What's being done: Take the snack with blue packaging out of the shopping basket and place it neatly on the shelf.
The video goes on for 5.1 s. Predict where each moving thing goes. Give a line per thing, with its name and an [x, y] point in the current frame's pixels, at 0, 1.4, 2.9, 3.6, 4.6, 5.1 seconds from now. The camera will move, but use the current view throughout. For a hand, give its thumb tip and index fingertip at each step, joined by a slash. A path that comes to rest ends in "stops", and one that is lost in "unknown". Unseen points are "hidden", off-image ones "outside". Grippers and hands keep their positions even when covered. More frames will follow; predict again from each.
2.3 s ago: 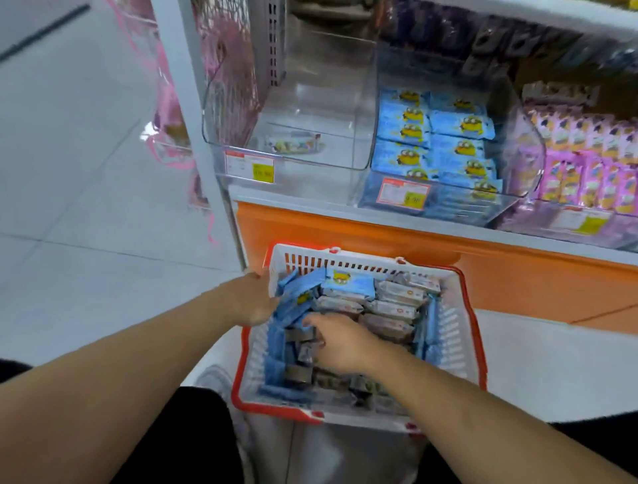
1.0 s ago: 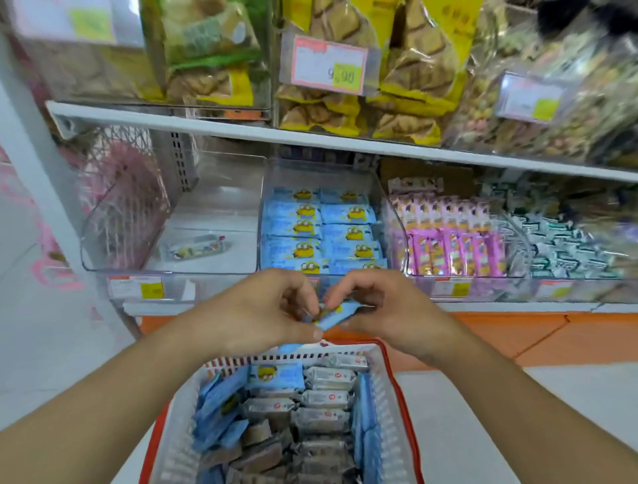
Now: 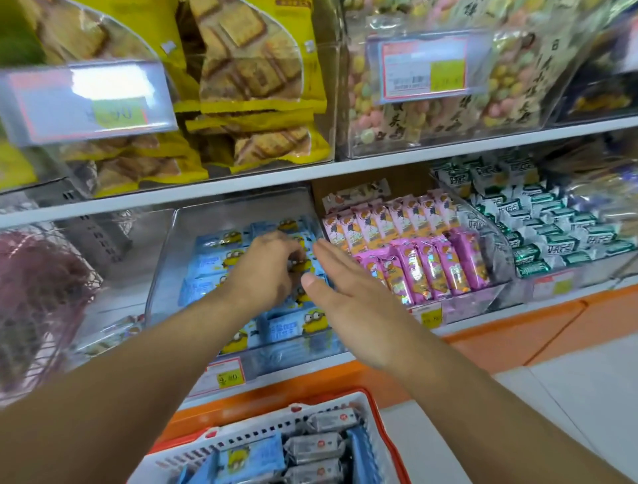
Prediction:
blue Minion snack packet: hidden hidden [191, 378] [201, 314] [207, 313] [207, 313]
left hand: [292, 274]/[302, 260] outside [187, 396]/[189, 341] [148, 332]/[144, 283] [112, 456]/[115, 454] outside
right hand: [307, 272]/[313, 236] outside [222, 391]/[219, 365] [224, 324]/[215, 312] [197, 443]/[182, 444] outside/[173, 481]

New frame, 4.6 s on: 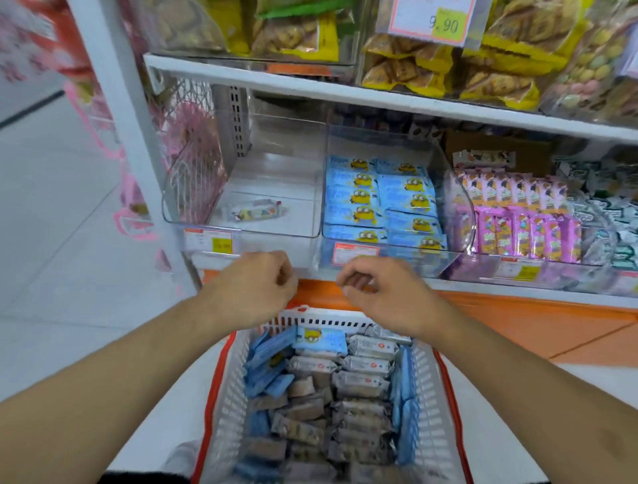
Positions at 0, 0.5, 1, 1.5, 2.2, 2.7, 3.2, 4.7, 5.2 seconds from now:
blue Minion snack packet: hidden hidden [289, 338] [399, 283] [430, 222] [436, 223] [418, 218] stops
blue Minion snack packet: [321, 339] [321, 339] [321, 339] [321, 339] [321, 339] [321, 339] [321, 339] [347, 302] [382, 220]
left hand: [294, 277]/[289, 279] [258, 356]/[225, 327] [258, 350]/[232, 326] [388, 301]/[386, 243] [428, 228]/[423, 206] [433, 222]/[426, 224] [412, 244]/[419, 237] [326, 283]/[332, 306] [374, 203]/[352, 197]
right hand: [351, 289]/[340, 287] [283, 369]/[267, 331] [292, 337]/[294, 331] [399, 277]/[405, 270] [482, 206]/[470, 198] [481, 205]/[471, 197] [483, 214]/[486, 196] [353, 316]/[343, 300] [400, 233]/[399, 211]

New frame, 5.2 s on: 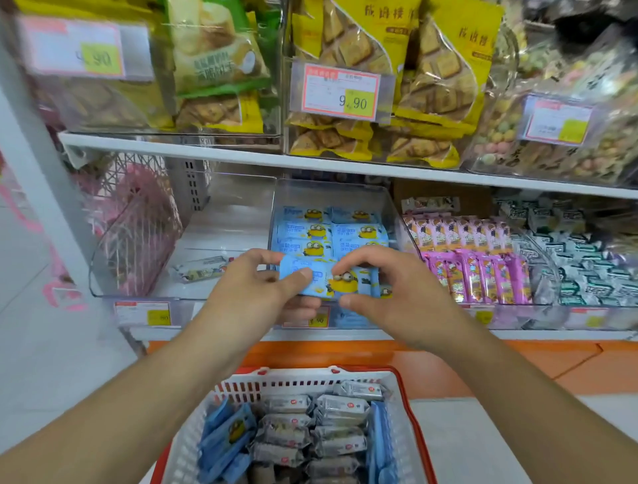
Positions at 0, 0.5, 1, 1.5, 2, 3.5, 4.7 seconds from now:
blue Minion snack packet: [327, 279] [302, 289] [298, 291] [310, 289] stops
blue Minion snack packet: hidden hidden hidden hidden [371, 457] [353, 289] [375, 291]
left hand: [310, 268]/[291, 260] [270, 260]/[267, 248] [273, 259]/[268, 245] [227, 381]/[218, 386] [218, 441]/[166, 414] [358, 322]/[346, 279] [350, 336]/[357, 329]
right hand: [341, 296]/[337, 273] [312, 291]/[312, 288] [313, 292]/[302, 287] [336, 412]/[326, 416] [381, 452]/[373, 433] [412, 285]/[391, 276] [419, 300]/[420, 297]

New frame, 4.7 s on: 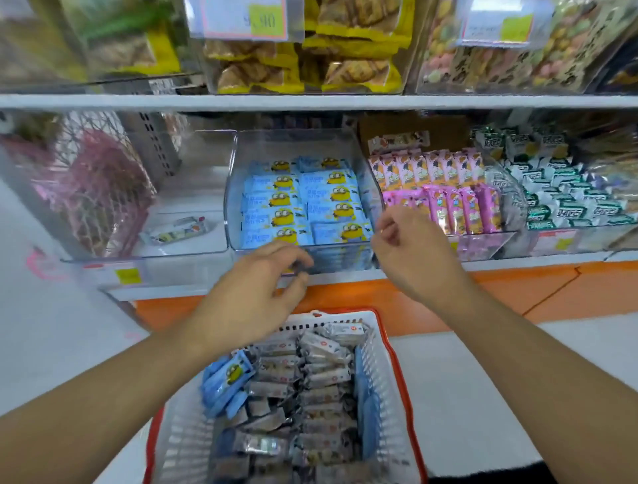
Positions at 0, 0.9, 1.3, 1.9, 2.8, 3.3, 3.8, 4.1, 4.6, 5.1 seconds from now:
blue Minion snack packet: hidden [356, 433] [291, 337] [282, 205] [261, 162] [268, 162] stops
blue Minion snack packet: hidden hidden hidden hidden hidden hidden [222, 398] [220, 396] [257, 341] [302, 272]
left hand: [304, 274]/[312, 267] [212, 391]/[164, 356] [239, 320]/[238, 347] [241, 194]/[235, 183] [225, 198]/[229, 166] [182, 255]/[190, 256] [199, 383]/[162, 356] [202, 381]/[166, 355] [220, 323]/[227, 312] [311, 266]/[302, 260]
right hand: [375, 235]/[375, 233] [362, 417]/[357, 416] [298, 336]/[295, 330] [297, 227]/[295, 210] [276, 163]/[264, 160] [251, 272]/[241, 277] [229, 421]/[225, 405] [234, 408]/[232, 400] [271, 313]/[272, 318] [315, 228]/[331, 224]

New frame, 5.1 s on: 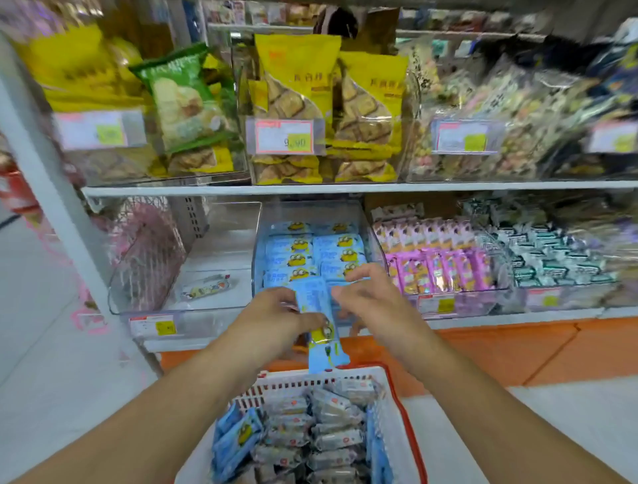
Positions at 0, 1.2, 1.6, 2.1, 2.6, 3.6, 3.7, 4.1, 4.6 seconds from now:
blue Minion snack packet: [319, 324] [345, 223] [347, 226] [334, 225] stops
blue Minion snack packet: [238, 437] [238, 437] [238, 437] [238, 437] [238, 437] [272, 389] [284, 369] [297, 282] [285, 240]
left hand: [327, 319]/[319, 314] [337, 229]/[337, 220] [339, 225]/[341, 221] [311, 275]/[317, 274] [214, 433]/[182, 414] [230, 394]/[238, 396] [251, 369]/[256, 369] [281, 280]/[275, 282] [252, 262]/[259, 237]
right hand: [330, 287]/[343, 284] [368, 254]/[373, 229] [366, 256]/[372, 229] [366, 280]/[373, 261] [250, 465]/[247, 423] [261, 384]/[266, 389] [272, 358]/[273, 363] [301, 299]/[296, 268] [291, 248]/[288, 237]

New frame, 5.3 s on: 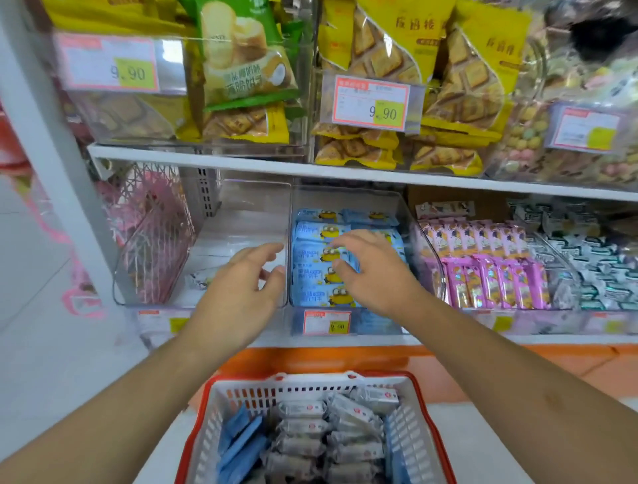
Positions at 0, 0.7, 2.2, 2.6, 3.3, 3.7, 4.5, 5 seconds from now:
blue Minion snack packet: [244, 459] [230, 470] [343, 317] [364, 251] [360, 230] [374, 233] stops
blue Minion snack packet: hidden hidden hidden hidden hidden outside outside [372, 480]
left hand: [280, 264]/[286, 240] [218, 447]/[190, 419] [333, 311]/[325, 317] [316, 240]/[313, 238] [305, 256]/[308, 236] [278, 299]/[278, 291] [241, 452]/[193, 409] [253, 426]/[245, 413]
right hand: [337, 259]/[333, 245] outside/[244, 475] [343, 309]/[354, 297] [366, 261]/[367, 246] [369, 230]/[367, 225] [359, 329]/[361, 323] [393, 477]/[398, 477] [377, 424]/[390, 427]

